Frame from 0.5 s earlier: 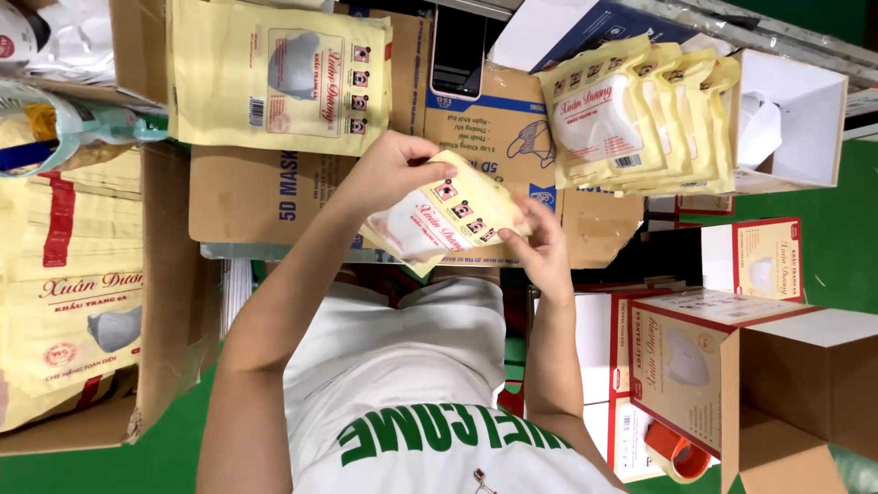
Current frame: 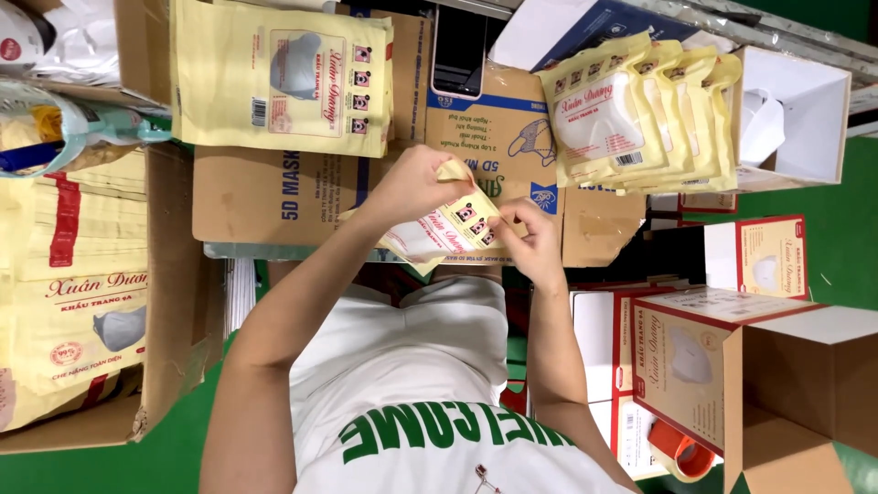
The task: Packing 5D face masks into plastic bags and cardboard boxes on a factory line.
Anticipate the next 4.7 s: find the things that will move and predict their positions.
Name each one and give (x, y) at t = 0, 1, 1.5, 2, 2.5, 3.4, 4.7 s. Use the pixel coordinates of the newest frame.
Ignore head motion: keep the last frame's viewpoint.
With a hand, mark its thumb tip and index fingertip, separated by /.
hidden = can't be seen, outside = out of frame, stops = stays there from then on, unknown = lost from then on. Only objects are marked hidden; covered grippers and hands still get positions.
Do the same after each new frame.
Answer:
yellow mask packet: (442, 226) (582, 110) (594, 98) (527, 158) (498, 175) hidden hidden
bunch of filled yellow mask packets: (645, 117) (685, 104) (696, 95) (705, 112) (834, 381) outside hidden
left hand: (465, 192)/(468, 186) (638, 99)/(567, 23) (618, 97)/(574, 24) (497, 152)/(498, 129) (466, 182)/(465, 162) (757, 372)/(786, 319) (530, 221)/(537, 210)
right hand: (493, 223)/(497, 220) (631, 149)/(708, 136) (639, 133)/(729, 158) (692, 149)/(761, 146) (855, 416)/(848, 402) (876, 424)/outside (582, 257)/(579, 245)

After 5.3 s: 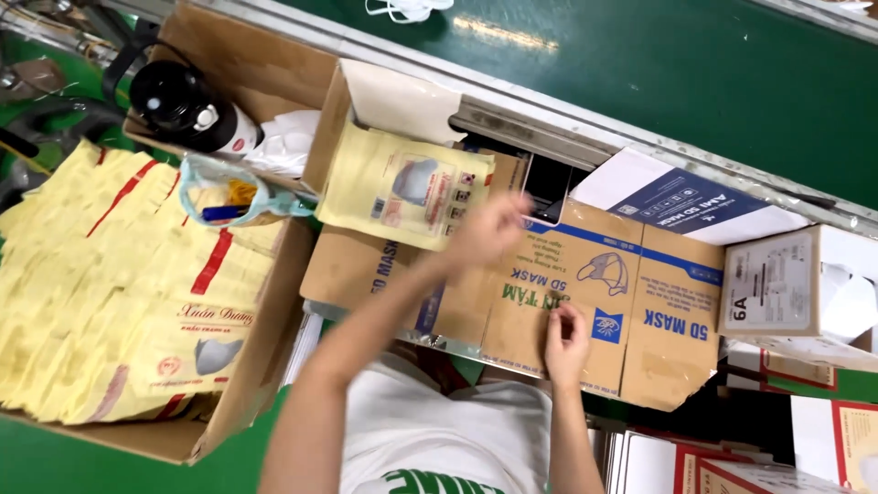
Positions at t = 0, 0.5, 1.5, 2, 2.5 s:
stack of white face masks: (412, 8) outside (595, 309) (553, 330) (547, 298)
left hand: (517, 226)/(524, 204) (418, 3)/outside (533, 318)/(538, 269) (543, 348)/(548, 283) (535, 328)/(529, 292)
right hand: (554, 316)/(561, 307) (548, 316)/(549, 312) (579, 343)/(604, 321) (524, 352)/(574, 312) (548, 337)/(571, 315)

